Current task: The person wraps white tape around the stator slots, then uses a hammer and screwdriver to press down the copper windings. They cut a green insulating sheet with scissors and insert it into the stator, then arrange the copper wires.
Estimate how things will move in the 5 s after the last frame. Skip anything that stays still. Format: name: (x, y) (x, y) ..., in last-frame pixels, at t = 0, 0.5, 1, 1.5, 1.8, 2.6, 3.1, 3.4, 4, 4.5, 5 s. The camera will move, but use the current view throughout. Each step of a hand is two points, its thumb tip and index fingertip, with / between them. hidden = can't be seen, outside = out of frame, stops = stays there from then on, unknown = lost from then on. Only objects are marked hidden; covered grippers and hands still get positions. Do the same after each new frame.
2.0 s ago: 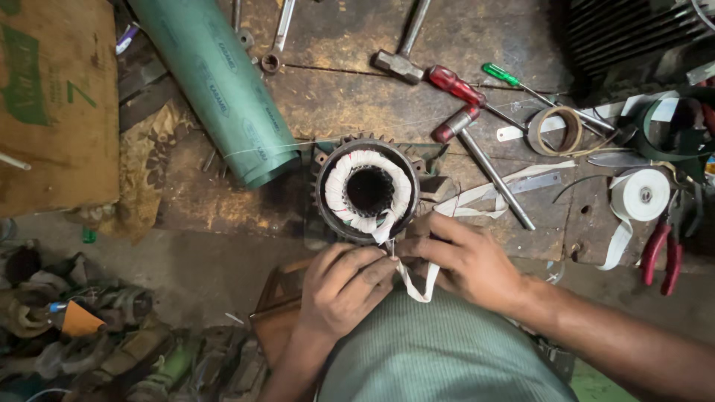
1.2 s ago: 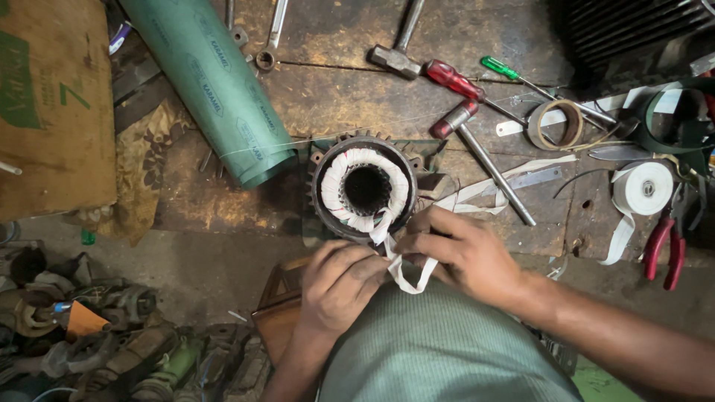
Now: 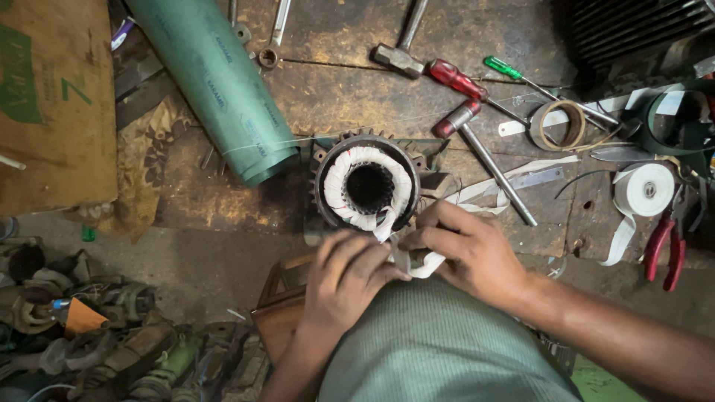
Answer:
white cotton binding tape strip: (420, 268) (417, 228) (392, 217) (432, 225) (484, 227) (541, 181) (432, 221) (409, 231) (405, 230) (411, 233) (412, 243)
small motor stator with taped windings: (368, 186) (368, 185) (366, 186) (368, 186) (366, 184) (363, 182) (367, 181) (367, 182) (374, 193) (382, 208) (374, 202)
left hand: (402, 269)/(384, 247) (389, 236)/(383, 229) (372, 226)/(360, 210) (380, 225)/(383, 224) (372, 225)/(379, 212) (371, 217)/(378, 215) (376, 221)/(378, 214) (379, 221)/(378, 211) (382, 243)/(386, 228) (396, 260)/(396, 256) (394, 250)/(390, 243)
right hand: (424, 262)/(405, 245) (427, 232)/(415, 218) (410, 226)/(390, 200) (454, 233)/(429, 212) (569, 244)/(568, 230) outside (508, 207)/(495, 171) (466, 192)/(463, 172) (445, 196)/(426, 165) (437, 210)/(400, 177) (413, 213)/(381, 194)

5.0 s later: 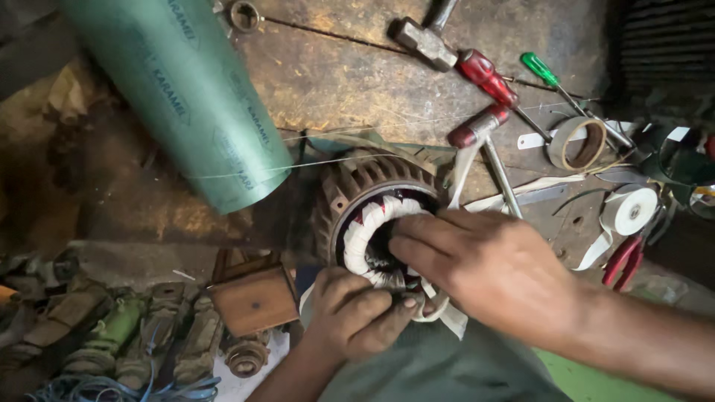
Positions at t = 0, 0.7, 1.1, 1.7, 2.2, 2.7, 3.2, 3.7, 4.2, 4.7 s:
white cotton binding tape strip: (440, 308) (428, 292) (425, 288) (444, 264) (453, 293) (396, 261) (383, 260) (383, 259) (398, 252) (404, 265)
small motor stator with taped windings: (387, 238) (377, 216) (379, 217) stops
left hand: (409, 301)/(413, 306) (399, 272)/(392, 274) (397, 267)/(386, 266) (393, 250)/(383, 240) (385, 239)/(379, 222) (403, 265)/(371, 231) (379, 271)/(349, 273) (388, 275)/(355, 276) (404, 253)/(377, 252) (396, 260)/(368, 247)
right hand: (443, 272)/(404, 244) (404, 256)/(403, 240) (437, 283)/(425, 266) outside (620, 346)/(581, 339) (443, 309)/(462, 268) (436, 278)/(442, 242) (431, 311)/(428, 267) (431, 302)/(460, 260) (451, 288)/(444, 282)

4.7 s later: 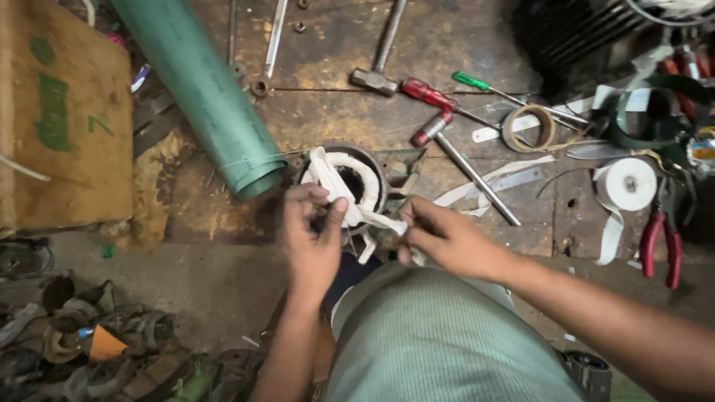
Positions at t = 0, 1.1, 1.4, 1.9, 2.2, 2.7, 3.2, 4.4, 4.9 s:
white cotton binding tape strip: (357, 212) (389, 223) (386, 247) (391, 281) (399, 224) (365, 242) (376, 237) (372, 245) (376, 251)
red-headed mallet with steel handle: (455, 155) (455, 155) (455, 155) (455, 155) (455, 155) (455, 155) (454, 154) (394, 146) (385, 185)
left hand: (344, 201)/(323, 194) (363, 218)/(347, 204) (361, 217)/(351, 205) (337, 252)/(354, 241) (363, 262)/(350, 246) (361, 256)/(356, 248) (385, 272)/(377, 259) (371, 267)/(355, 251) (369, 282)/(370, 270)
right hand: (405, 235)/(404, 236) (429, 266)/(436, 247) (409, 294)/(418, 287) (400, 330)/(399, 303) (423, 204)/(437, 187) (386, 245)/(387, 249) (475, 181)/(483, 157) (437, 199)/(412, 172) (424, 208)/(405, 188)

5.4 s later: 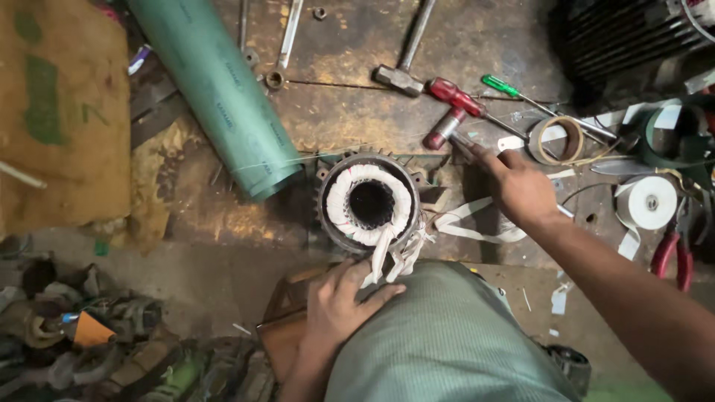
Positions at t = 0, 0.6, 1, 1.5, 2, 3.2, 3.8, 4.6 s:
white cotton binding tape strip: (393, 252) (386, 258) (384, 257) (406, 263) (396, 258) (385, 264) (366, 212) (366, 232)
red-headed mallet with steel handle: (467, 145) (479, 154) stops
small motor stator with taped windings: (369, 202) (369, 202) (369, 202) (369, 202) (380, 206) (384, 211) (379, 203) (379, 203)
frayed white tape offcut: (452, 218) (525, 214) (507, 234) stops
left hand: (401, 289)/(375, 261) (377, 279)/(354, 261) (383, 294)/(367, 275) (366, 307)/(359, 285) (374, 234)/(390, 224) (382, 221)/(395, 211) (324, 165)/(330, 163) (343, 256)/(338, 256)
right hand: (494, 178)/(476, 147) (433, 219)/(444, 210) (401, 261)/(393, 226) (427, 264)/(417, 254) (409, 310)/(391, 291) (408, 294)/(401, 269) (391, 259)/(406, 244) (376, 272)/(367, 250)

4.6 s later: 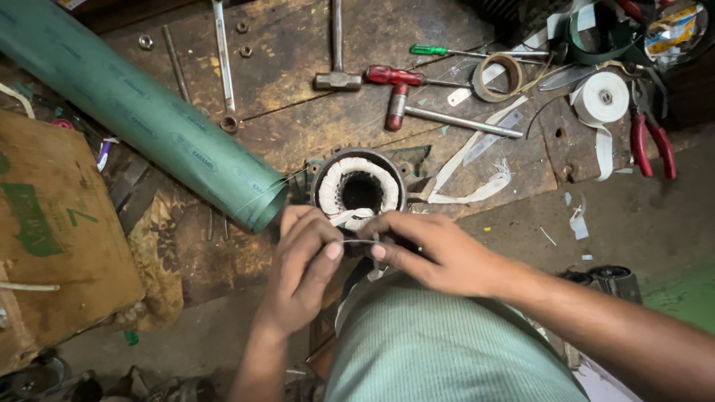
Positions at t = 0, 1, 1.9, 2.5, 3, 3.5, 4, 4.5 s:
white cotton binding tape strip: (353, 218) (336, 219) (359, 194) (379, 212) (385, 229) stops
left hand: (340, 245)/(337, 248) (328, 232)/(310, 256) (361, 231)/(352, 219) (383, 229)/(373, 221) (386, 246)/(376, 237) (371, 233)/(378, 217) (375, 237)/(379, 224) (376, 226)/(364, 208)
right hand: (376, 250)/(362, 234) (339, 245)/(358, 243) (393, 234)/(403, 222) (396, 197)/(399, 191) (402, 239)/(398, 244) (397, 233)/(402, 240) (406, 247)/(405, 232) (395, 222)/(386, 208)

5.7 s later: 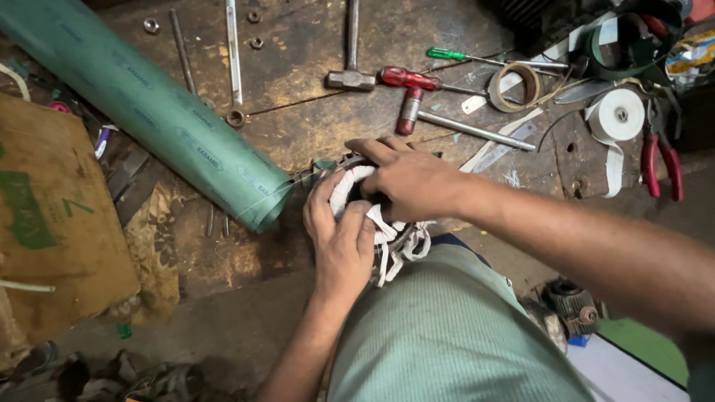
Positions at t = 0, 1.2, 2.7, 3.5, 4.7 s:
white cotton binding tape strip: (387, 232) (400, 245) (373, 224) (390, 263) (416, 277)
left hand: (371, 218)/(368, 206) (385, 265)/(393, 242) (349, 219)/(352, 202) (385, 209)/(349, 198) (402, 259)/(396, 253)
right hand: (393, 214)/(365, 196) (426, 254)/(407, 239) (398, 299)/(376, 281) (393, 356)/(380, 340) (431, 390)/(431, 371)

